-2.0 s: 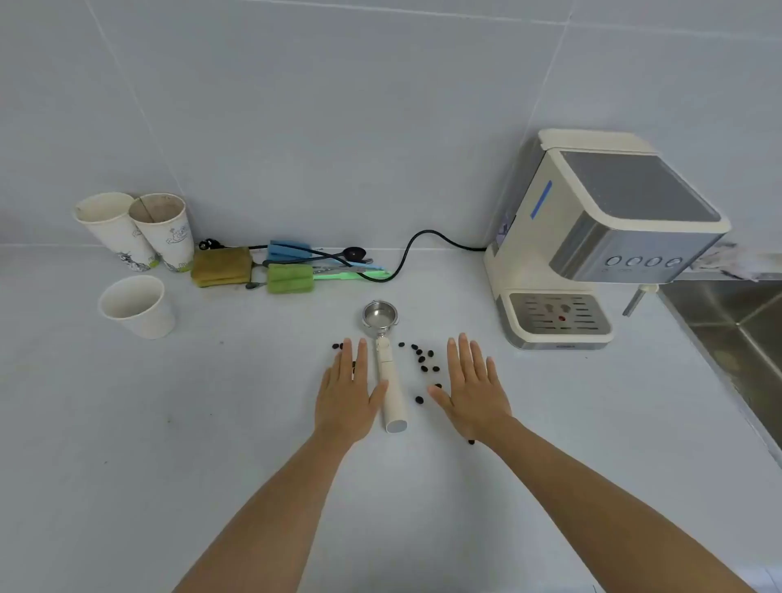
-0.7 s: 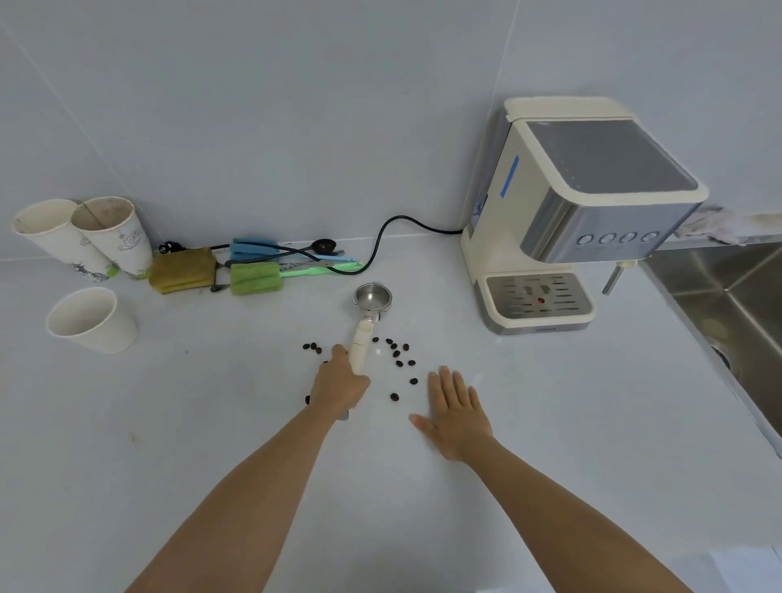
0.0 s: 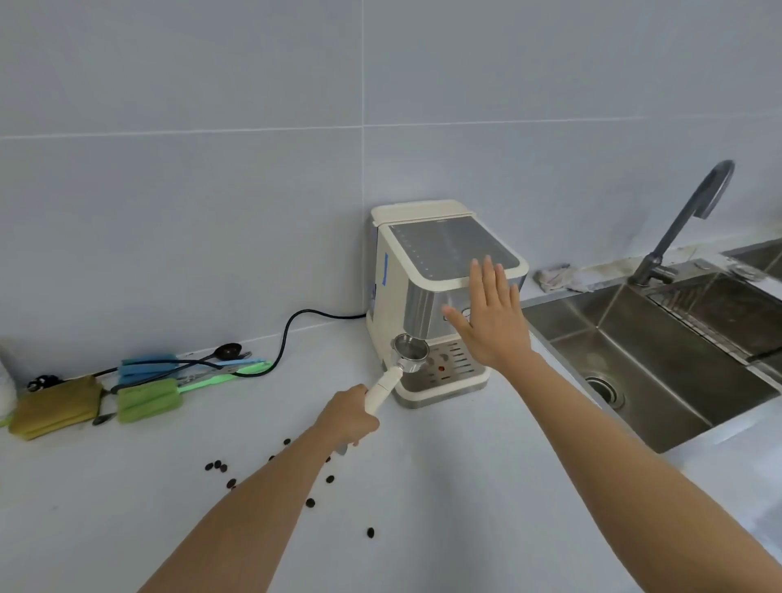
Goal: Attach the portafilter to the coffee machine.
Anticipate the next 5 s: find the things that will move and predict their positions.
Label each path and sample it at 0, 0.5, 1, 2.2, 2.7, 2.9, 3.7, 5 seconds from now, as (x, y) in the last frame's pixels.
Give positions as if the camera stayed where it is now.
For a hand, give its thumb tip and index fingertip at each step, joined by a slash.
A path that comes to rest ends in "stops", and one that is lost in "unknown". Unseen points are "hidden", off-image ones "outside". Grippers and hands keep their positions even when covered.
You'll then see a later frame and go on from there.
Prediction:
portafilter with cream handle: (386, 384) (394, 355) (401, 351) (403, 346) (413, 352) (419, 353) (450, 355) (439, 368)
left hand: (369, 423)/(368, 408) (384, 384)/(383, 370) (391, 374)/(393, 362) (396, 367)/(398, 357) (410, 373)/(408, 358) (417, 377)/(413, 358) (456, 380)/(438, 367) (400, 378)/(374, 345)
right hand: (445, 304)/(476, 258) (452, 289)/(466, 251) (450, 289)/(465, 250) (450, 289)/(464, 250) (450, 288)/(464, 250) (450, 290)/(464, 250) (450, 289)/(463, 251) (398, 295)/(413, 254)

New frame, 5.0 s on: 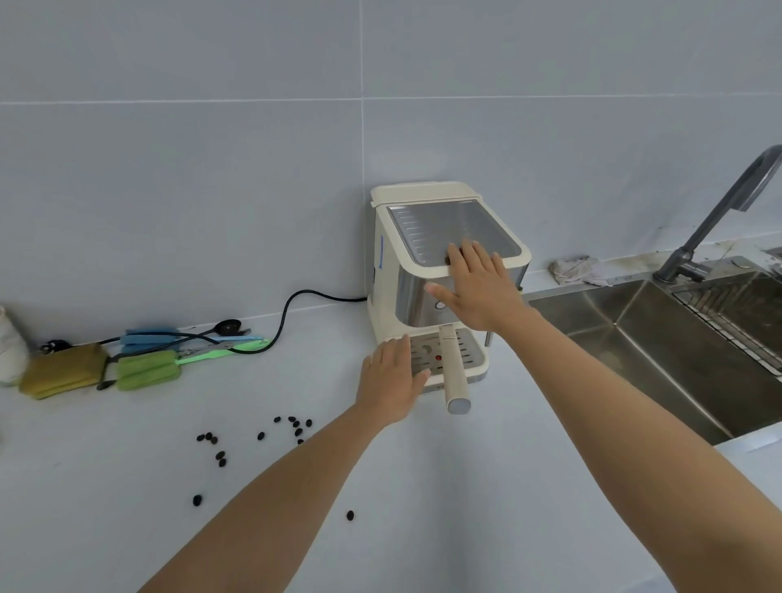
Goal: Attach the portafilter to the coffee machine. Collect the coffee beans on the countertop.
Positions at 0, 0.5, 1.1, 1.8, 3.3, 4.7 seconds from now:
dark coffee beans: (263, 440) (263, 440) (263, 440) (263, 440) (109, 467) (146, 495)
left hand: (424, 365)/(403, 330) (326, 356)/(305, 316) (242, 486)/(208, 433) (258, 486)/(216, 448) (253, 504)/(258, 444) (188, 514)/(245, 515)
right hand: (429, 281)/(450, 242) (367, 318)/(392, 263) (320, 444)/(348, 387) (330, 488)/(368, 442) (248, 492)/(266, 443) (263, 466)/(273, 473)

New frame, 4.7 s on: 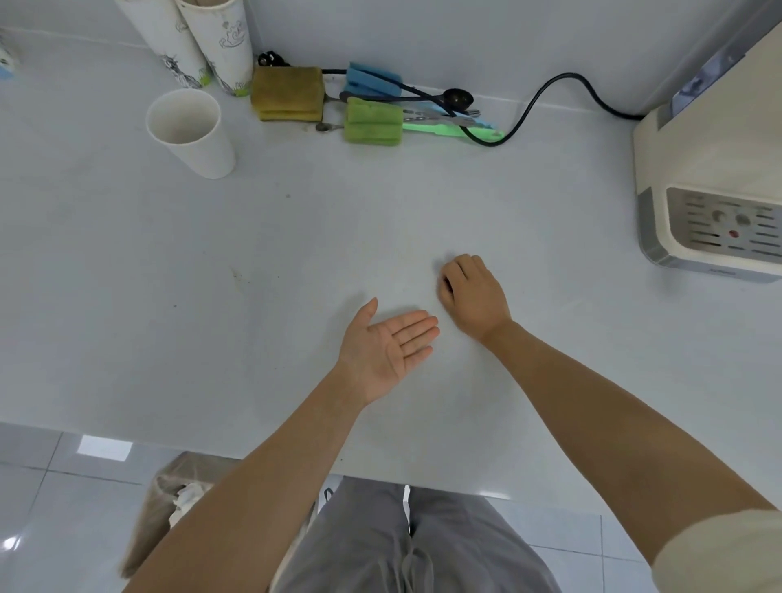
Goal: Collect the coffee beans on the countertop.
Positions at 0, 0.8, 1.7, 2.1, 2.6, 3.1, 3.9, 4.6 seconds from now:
dark coffee beans: (448, 285) hidden hidden hidden (421, 358) (408, 363) (406, 363) (411, 346)
left hand: (382, 300)/(429, 318) (381, 294)/(425, 312) (447, 308)/(487, 306) (451, 316)/(489, 309) (412, 327)/(457, 338) (401, 334)/(442, 343) (401, 335)/(440, 345) (405, 319)/(442, 329)
right hand: (447, 276)/(450, 285) (447, 264)/(462, 291) (428, 278)/(439, 320) (445, 295)/(445, 328) (496, 273)/(501, 269) (486, 291)/(491, 291) (454, 273)/(467, 294) (470, 309)/(469, 304)

